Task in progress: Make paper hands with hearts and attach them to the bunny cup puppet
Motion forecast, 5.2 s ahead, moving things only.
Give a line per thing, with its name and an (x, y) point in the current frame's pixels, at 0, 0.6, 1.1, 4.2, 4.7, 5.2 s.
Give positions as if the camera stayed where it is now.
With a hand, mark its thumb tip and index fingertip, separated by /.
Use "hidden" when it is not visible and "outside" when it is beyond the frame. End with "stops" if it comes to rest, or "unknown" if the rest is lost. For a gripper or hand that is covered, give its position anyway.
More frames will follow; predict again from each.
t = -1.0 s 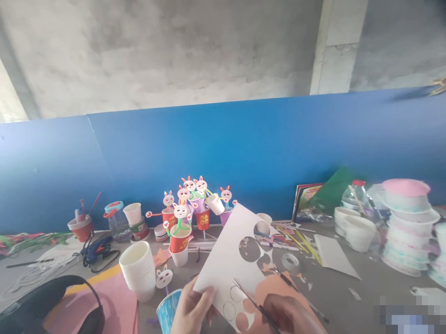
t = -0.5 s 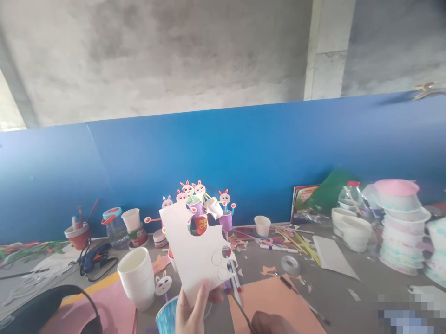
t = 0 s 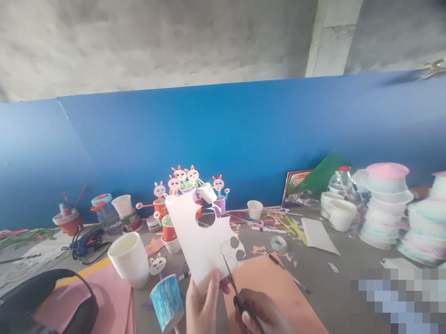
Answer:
large white paper sheet with cut-out holes: (201, 239) (203, 241) (206, 241) (298, 232) stops
small white paper piece with drawn circles: hidden hidden hidden hidden (254, 228) (245, 278)
left hand: (220, 269)/(220, 278) (220, 270)/(223, 281) (227, 275)/(230, 285) unknown

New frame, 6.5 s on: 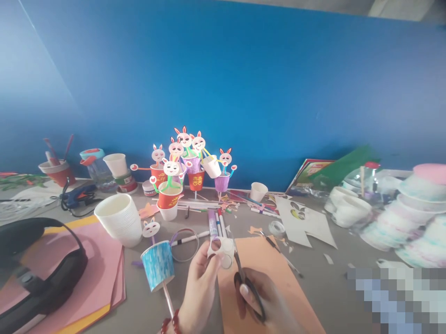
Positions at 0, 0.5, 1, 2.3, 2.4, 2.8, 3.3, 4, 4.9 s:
left hand: (225, 249)/(226, 250) (224, 250)/(225, 246) (225, 249)/(225, 242) (222, 249)/(225, 242) (221, 249)/(224, 243) (219, 248)/(222, 242) (217, 247)/(218, 242) (212, 246)/(212, 246) (212, 243)/(207, 254)
right hand: (239, 282)/(243, 302) (239, 280)/(244, 304) (238, 279)/(243, 302) (242, 283)/(250, 300) (243, 283)/(251, 300) (245, 286)/(256, 304) (246, 287)/(258, 303) (247, 289)/(258, 300) (245, 293)/(262, 302)

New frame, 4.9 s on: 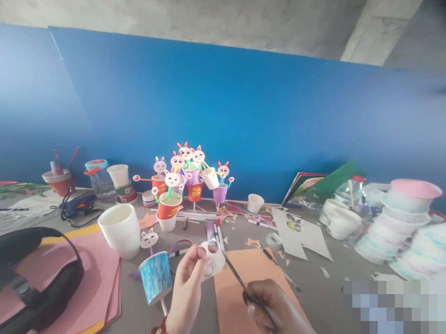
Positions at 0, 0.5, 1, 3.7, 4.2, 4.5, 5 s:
left hand: (210, 253)/(205, 264) (210, 250)/(205, 261) (220, 253)/(221, 259) (222, 256)/(224, 262) (220, 255)/(222, 255) (220, 254)/(222, 256) (223, 256)/(225, 263)

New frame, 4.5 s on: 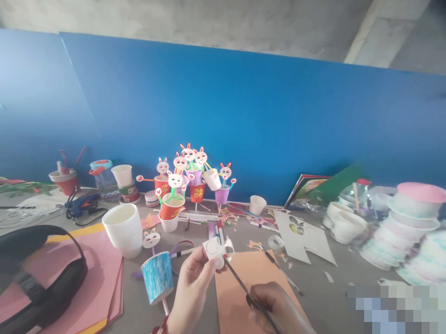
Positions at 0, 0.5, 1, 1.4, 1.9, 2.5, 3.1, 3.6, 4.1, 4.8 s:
small white paper piece with drawn circles: (217, 251) (219, 255) (223, 258) (223, 259) (224, 258) (224, 258) (224, 258) (226, 258) (229, 263) (230, 265)
left hand: (222, 256)/(224, 257) (225, 257)/(227, 264) (232, 263)/(233, 267) (230, 263)/(232, 266) (230, 262)/(231, 266) (230, 261)/(225, 274) (228, 260)/(225, 272) (227, 260)/(225, 273) (233, 263)/(228, 274) (235, 267)/(231, 278)

